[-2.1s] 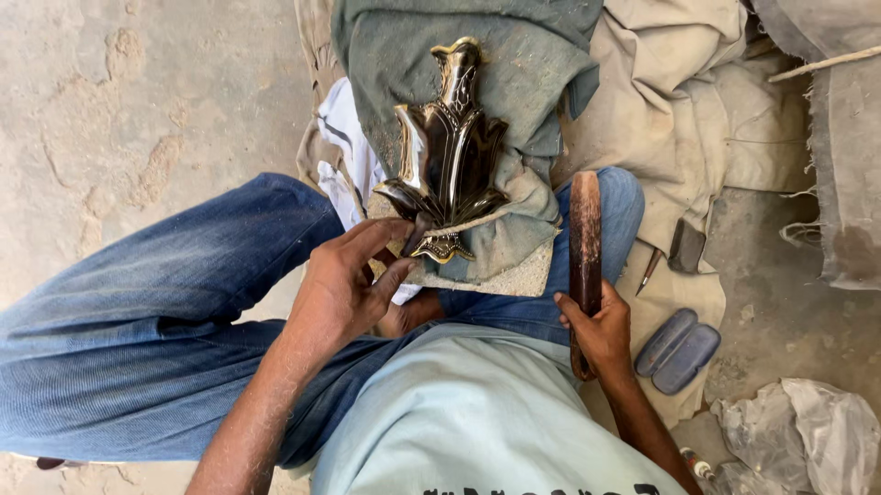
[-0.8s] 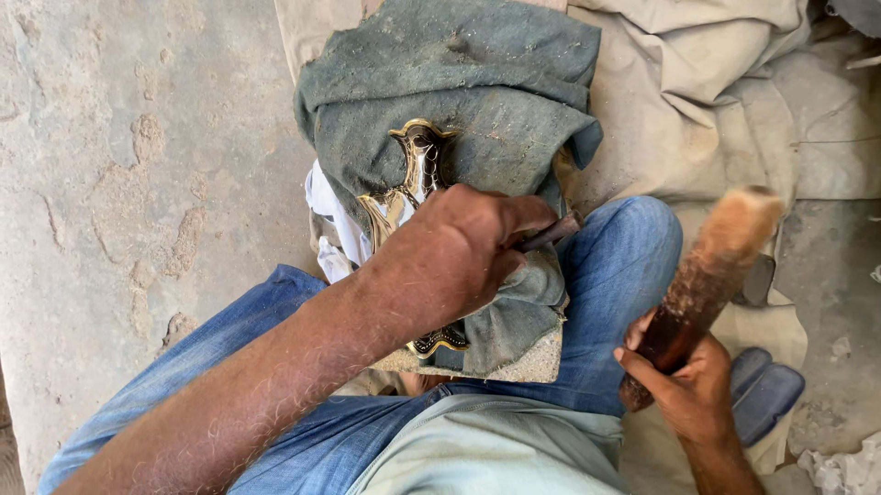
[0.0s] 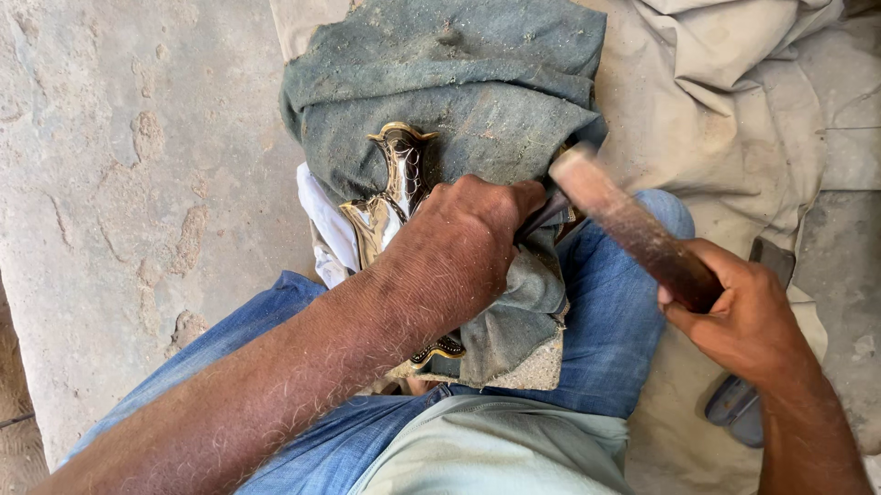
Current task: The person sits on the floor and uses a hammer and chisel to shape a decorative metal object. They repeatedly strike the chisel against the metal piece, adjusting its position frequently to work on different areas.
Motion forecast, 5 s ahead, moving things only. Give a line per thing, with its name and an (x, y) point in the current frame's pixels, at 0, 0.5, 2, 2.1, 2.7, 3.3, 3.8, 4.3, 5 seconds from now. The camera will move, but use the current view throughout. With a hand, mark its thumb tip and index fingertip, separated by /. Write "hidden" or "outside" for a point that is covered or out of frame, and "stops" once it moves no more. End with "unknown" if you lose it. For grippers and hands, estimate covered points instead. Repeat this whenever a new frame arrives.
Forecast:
flat wooden mallet stick: (654, 247) (632, 245) (670, 214) (746, 182) (753, 242) (709, 213) (658, 244) (640, 274) (640, 264)
small dark steel chisel: (540, 216) (535, 209) (522, 225) (523, 220) (526, 240) (511, 238) (502, 235) (512, 235) (506, 245)
left hand: (503, 240)/(546, 208) (501, 230)/(532, 193) (489, 249)/(525, 210) (484, 250)/(515, 210) (485, 245)/(535, 212) (491, 251)/(518, 215) (493, 268)/(513, 211) (488, 262)/(518, 214) (497, 268)/(514, 214)
right hand: (660, 308)/(654, 277) (653, 316)/(647, 288) (658, 289)/(659, 259) (670, 273)/(682, 226) (659, 308)/(676, 266) (657, 285)/(665, 233) (672, 312)/(667, 280) (630, 339)/(644, 313) (635, 335)/(650, 303)

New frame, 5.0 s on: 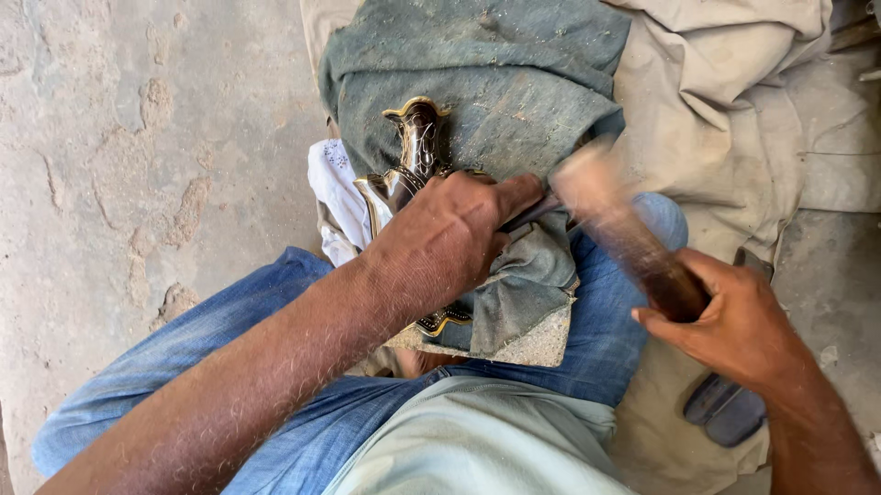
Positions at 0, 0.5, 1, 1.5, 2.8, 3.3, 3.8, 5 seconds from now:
flat wooden mallet stick: (644, 254) (653, 241) (713, 213) (661, 242) (711, 239) (617, 270) (627, 254) (624, 285)
small dark steel chisel: (530, 213) (526, 224) (517, 227) (531, 225) (507, 242) (512, 246) (493, 247) (474, 258)
left hand: (519, 234)/(539, 185) (509, 243)/(547, 193) (501, 241)/(534, 198) (497, 234)/(541, 206) (489, 266)/(516, 218) (465, 251)/(514, 224) (480, 270)/(502, 229) (476, 273)/(495, 237)
right hand: (635, 321)/(651, 292) (645, 310)/(662, 283) (649, 268)/(664, 262) (616, 310)/(631, 296) (626, 292)/(646, 286) (614, 319)/(632, 304) (616, 305)/(639, 280) (601, 321)/(617, 309)

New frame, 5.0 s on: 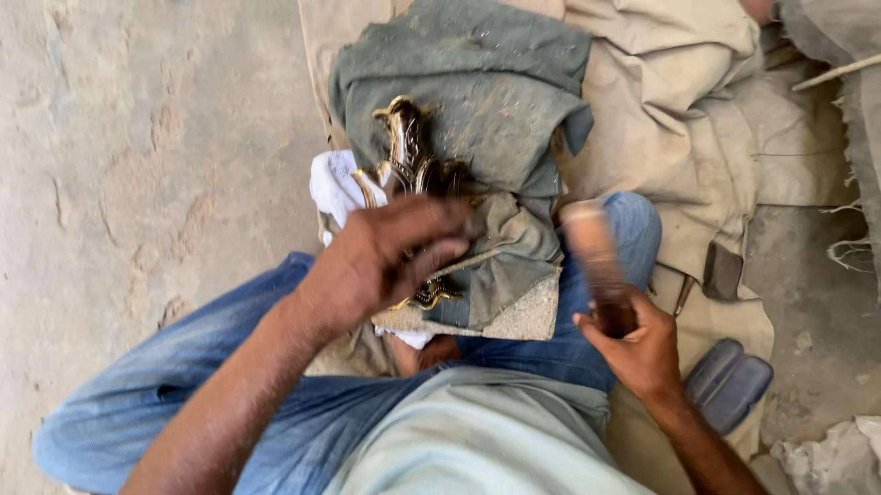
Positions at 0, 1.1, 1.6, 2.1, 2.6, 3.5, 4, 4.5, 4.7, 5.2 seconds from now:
flat wooden mallet stick: (602, 278) (739, 237) (649, 236) (613, 303) (584, 403) (582, 358) (712, 223) (846, 118) (745, 41) outside
small dark steel chisel: (465, 231) (535, 205) (536, 201) (520, 144) (366, 263) (345, 205) (480, 147) (523, 120) (525, 124) (514, 122)
left hand: (468, 246)/(484, 210) (515, 225)/(551, 189) (517, 223)/(554, 183) (484, 187)/(519, 142) (394, 278)/(373, 244) (352, 222)/(358, 192) (485, 176)/(485, 130) (511, 155)/(536, 95) (513, 160)/(533, 103) (509, 163)/(516, 105)
right hand: (583, 315)/(597, 302) (640, 292)/(669, 257) (636, 299)/(644, 266) (604, 352)/(627, 299) (536, 278)/(531, 253) (576, 363)/(582, 298) (654, 288)/(670, 220) (697, 214)/(744, 161) (686, 183)/(706, 133) (662, 108)/(667, 31)

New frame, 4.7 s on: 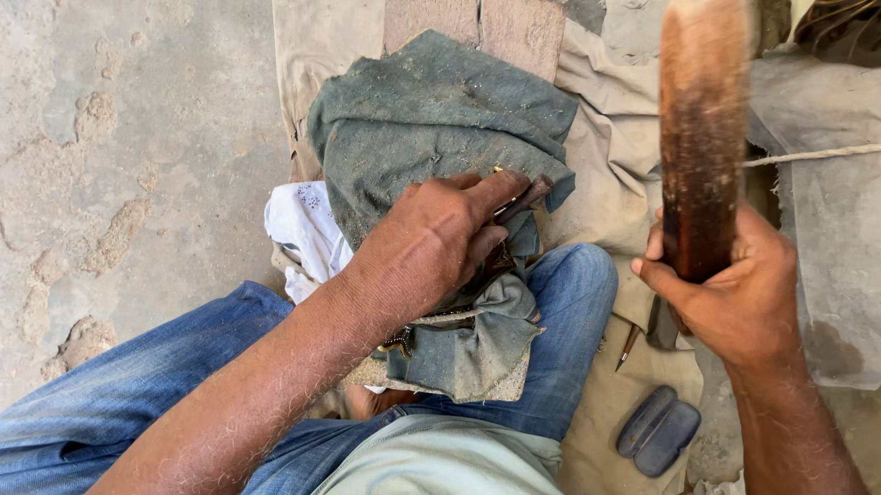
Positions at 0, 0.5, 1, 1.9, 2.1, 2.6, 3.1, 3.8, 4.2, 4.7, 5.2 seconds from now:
flat wooden mallet stick: (702, 158) (684, 124) (728, 165) (600, 171) (671, 139) (665, 174) (620, 210) (625, 208) (767, 245) (779, 188) (651, 242)
small dark steel chisel: (518, 203) (506, 199) (521, 205) (507, 195) (517, 204) (517, 210) (509, 212) (502, 215) (515, 205) (530, 208) (519, 198)
left hand: (503, 235)/(527, 185) (497, 236)/(509, 184) (505, 233)/(539, 182) (502, 229)/(517, 170) (500, 240)/(522, 183) (504, 245)/(525, 186) (499, 240)/(518, 188) (488, 250)/(502, 199) (507, 230)/(521, 182) (516, 237)/(542, 184) (505, 223)/(525, 175)
right hand: (642, 263)/(663, 225) (639, 209)/(648, 143) (654, 265)/(670, 210) (647, 247)/(636, 195) (634, 226)/(643, 183) (648, 266)/(648, 222) (676, 266)/(663, 210) (692, 270)/(677, 209) (700, 281)/(725, 227) (681, 269)/(696, 249) (635, 291)/(667, 279)

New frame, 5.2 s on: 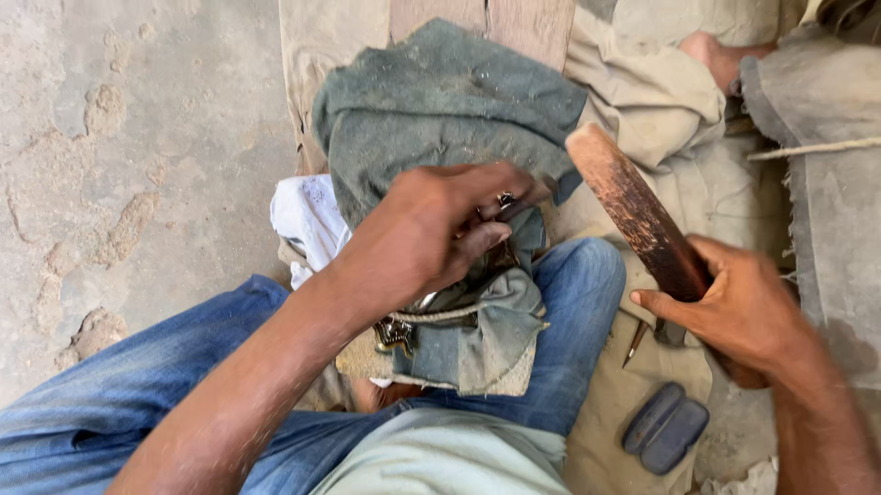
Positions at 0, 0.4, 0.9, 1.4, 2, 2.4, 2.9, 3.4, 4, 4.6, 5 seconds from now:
flat wooden mallet stick: (658, 247) (678, 216) (595, 115) (531, 134) (621, 95) (729, 104) (505, 141) (626, 52) (549, 130) (578, 85) (563, 106)
small dark steel chisel: (524, 203) (367, 199) (368, 214) (380, 208) (402, 191) (364, 201) (374, 202) (369, 199) (371, 200) (388, 195) (415, 188)
left hand: (510, 228)/(531, 181) (385, 232)/(369, 204) (391, 233)/(363, 217) (400, 231)/(374, 201) (408, 232)/(395, 177) (383, 223)/(357, 196) (390, 228)/(365, 192) (391, 225)/(361, 191) (396, 223)/(370, 183) (412, 227)/(388, 187) (421, 224)/(409, 170)
right hand: (641, 297)/(673, 285) (636, 275)/(649, 239) (614, 203)/(622, 119) (628, 131)/(536, 73) (611, 163)/(598, 86) (635, 168)/(663, 15) (602, 164)/(536, 77) (577, 132)/(576, 43) (640, 164)/(603, 114) (626, 169)/(607, 84) (660, 158)/(612, 89)

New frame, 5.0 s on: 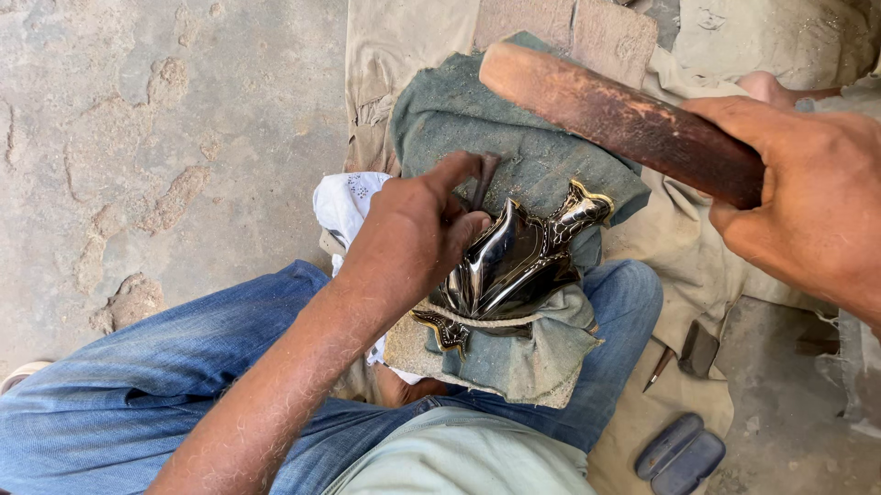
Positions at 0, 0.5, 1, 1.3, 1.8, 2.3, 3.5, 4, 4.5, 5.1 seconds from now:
flat wooden mallet stick: (636, 128) (632, 165) (772, 116) (602, 117) (582, 119) (584, 76) (656, 105) (834, 120) (743, 124) (719, 270)
small dark steel chisel: (482, 187) (489, 185) (466, 200) (453, 197) (453, 199) (451, 203) (468, 212) (465, 213) (468, 214) (392, 215)
left hand: (483, 223)/(478, 169) (488, 224)/(485, 180) (480, 233)/(460, 206) (471, 230)/(450, 199) (474, 235)/(449, 213) (473, 234)/(449, 226) (483, 246)/(458, 224) (480, 240)/(455, 218) (483, 246)/(464, 210) (425, 248)/(414, 219)
right hand: (726, 189)/(690, 118) (729, 241)/(688, 161) (688, 187)/(721, 124) (706, 181)/(677, 123) (709, 160)/(658, 133) (702, 129)/(681, 79) (675, 186)/(676, 119) (712, 170)/(743, 97) (726, 168)/(745, 95) (650, 323)/(667, 300)

